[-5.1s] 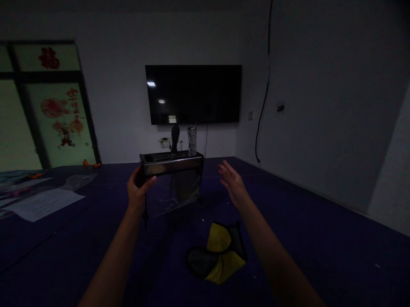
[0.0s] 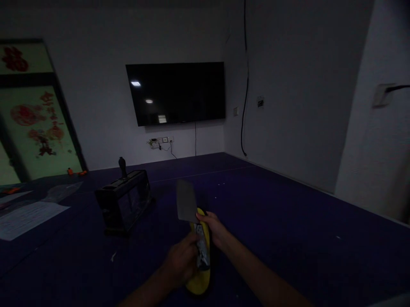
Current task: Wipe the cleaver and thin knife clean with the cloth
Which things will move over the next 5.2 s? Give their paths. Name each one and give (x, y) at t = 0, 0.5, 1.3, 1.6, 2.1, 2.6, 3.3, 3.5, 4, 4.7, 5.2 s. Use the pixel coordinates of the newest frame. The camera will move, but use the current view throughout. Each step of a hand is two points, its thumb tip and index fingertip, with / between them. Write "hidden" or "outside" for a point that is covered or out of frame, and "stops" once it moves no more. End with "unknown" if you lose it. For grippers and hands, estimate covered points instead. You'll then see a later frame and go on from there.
yellow and grey cloth: (200, 258) (204, 255) (225, 211) (214, 223) (207, 221) (209, 221) (214, 216) (214, 216) (209, 222) (215, 222) (212, 217)
left hand: (196, 254)/(200, 259) (193, 234)/(199, 247) (198, 242)/(201, 239) (196, 244)/(194, 247) (195, 246)/(189, 256) (195, 247)/(189, 256) (194, 253)/(197, 246) (194, 254)/(197, 246) (193, 251)/(194, 250) (195, 257)/(197, 249) (194, 254)/(196, 247)
right hand: (195, 215)/(195, 217) (194, 216)/(194, 214) (202, 214)/(201, 215) (195, 236)/(184, 224) (196, 239)/(184, 227) (198, 237)/(187, 229) (206, 220)/(192, 212) (205, 222)/(192, 214) (200, 235)/(187, 231) (214, 219)/(200, 207) (210, 224)/(194, 215)

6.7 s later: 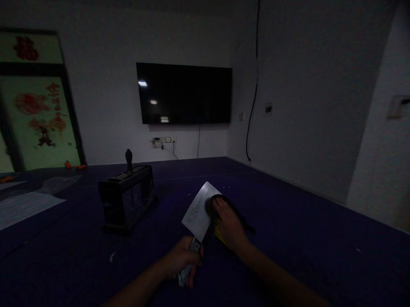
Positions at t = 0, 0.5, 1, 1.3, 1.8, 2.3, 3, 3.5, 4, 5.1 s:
steel cleaver: (198, 221) (196, 211) (198, 209) (199, 210) (199, 210) (204, 207) (202, 211) (203, 206) (206, 208) (202, 222)
yellow and grey cloth: (225, 222) (217, 223) (214, 227) (214, 229) (213, 229) (216, 226) (212, 227) (214, 222) (214, 223) (221, 218)
left hand: (200, 264)/(203, 257) (199, 259)/(201, 255) (199, 263)/(202, 264) (198, 264)/(202, 266) (199, 265)/(200, 266) (201, 268)/(204, 261) (202, 265)/(200, 270) (202, 265)/(204, 255) (202, 268)/(204, 257) (203, 268)/(203, 260)
right hand: (224, 221)/(212, 202) (209, 238)/(194, 228) (204, 248)/(186, 236) (203, 250)/(185, 235) (201, 249)/(186, 234) (205, 237)/(190, 224) (199, 245)/(187, 238) (205, 230)/(191, 220) (203, 236)/(189, 226) (216, 226)/(199, 214)

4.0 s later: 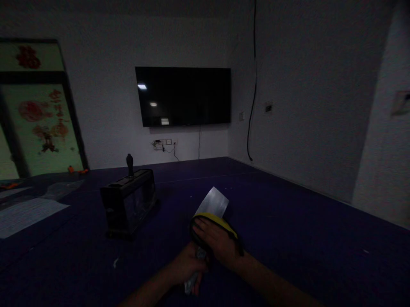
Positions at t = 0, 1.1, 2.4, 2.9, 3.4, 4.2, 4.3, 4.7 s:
steel cleaver: (208, 211) (205, 225) (203, 226) (205, 211) (203, 212) (193, 214) stops
yellow and grey cloth: (217, 226) (223, 221) (225, 217) (217, 226) (212, 230) (212, 229) (213, 228) (221, 234)
left hand: (205, 272)/(208, 261) (207, 273)/(207, 264) (205, 274)/(206, 264) (204, 269)/(206, 262) (205, 266)/(202, 277) (201, 257)/(204, 259) (199, 249)/(200, 263) (197, 240)/(202, 240)
right hand: (206, 239)/(192, 230) (219, 229)/(201, 217) (225, 226)/(206, 209) (212, 240)/(193, 229) (205, 249)/(188, 239) (208, 249)/(188, 237) (211, 246)/(190, 235) (221, 234)/(206, 214)

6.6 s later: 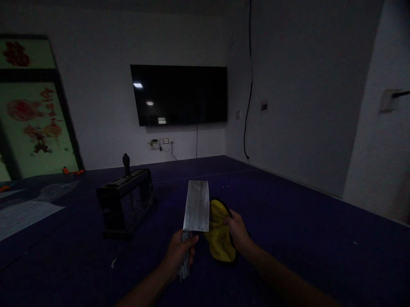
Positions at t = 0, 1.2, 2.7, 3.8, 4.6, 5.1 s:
steel cleaver: (195, 215) (193, 214) (195, 217) (196, 218) (203, 223) (206, 226)
yellow and grey cloth: (221, 234) (220, 224) (221, 231) (221, 229) (226, 225) (231, 222)
left hand: (198, 235)/(192, 238) (196, 232)/(192, 236) (198, 236)/(192, 237) (198, 238)/(194, 238) (202, 245)/(196, 242) (203, 248)/(198, 244)
right hand: (224, 222)/(217, 213) (221, 238)/(199, 226) (221, 233)/(202, 223) (221, 232)/(202, 220) (215, 221)/(208, 205) (219, 213)/(215, 199)

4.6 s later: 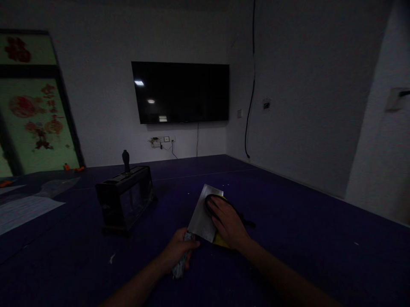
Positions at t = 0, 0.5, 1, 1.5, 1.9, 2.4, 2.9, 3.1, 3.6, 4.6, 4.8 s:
steel cleaver: (202, 221) (205, 224) (204, 222) (199, 219) (199, 208) (199, 208) (203, 222) (202, 222) (202, 209) (201, 212) (202, 208)
yellow and grey cloth: (225, 223) (230, 220) (228, 220) (224, 221) (214, 220) (213, 220) (223, 218) (223, 217) (211, 223) (218, 218) (213, 220)
right hand: (214, 219)/(207, 203) (218, 211)/(214, 197) (216, 214)/(211, 200) (211, 222)/(204, 209) (205, 244)/(193, 231) (205, 246)/(192, 233) (209, 224)/(202, 209) (210, 224)/(203, 208) (209, 248)/(191, 231) (208, 233)/(197, 221) (205, 243)/(192, 230)

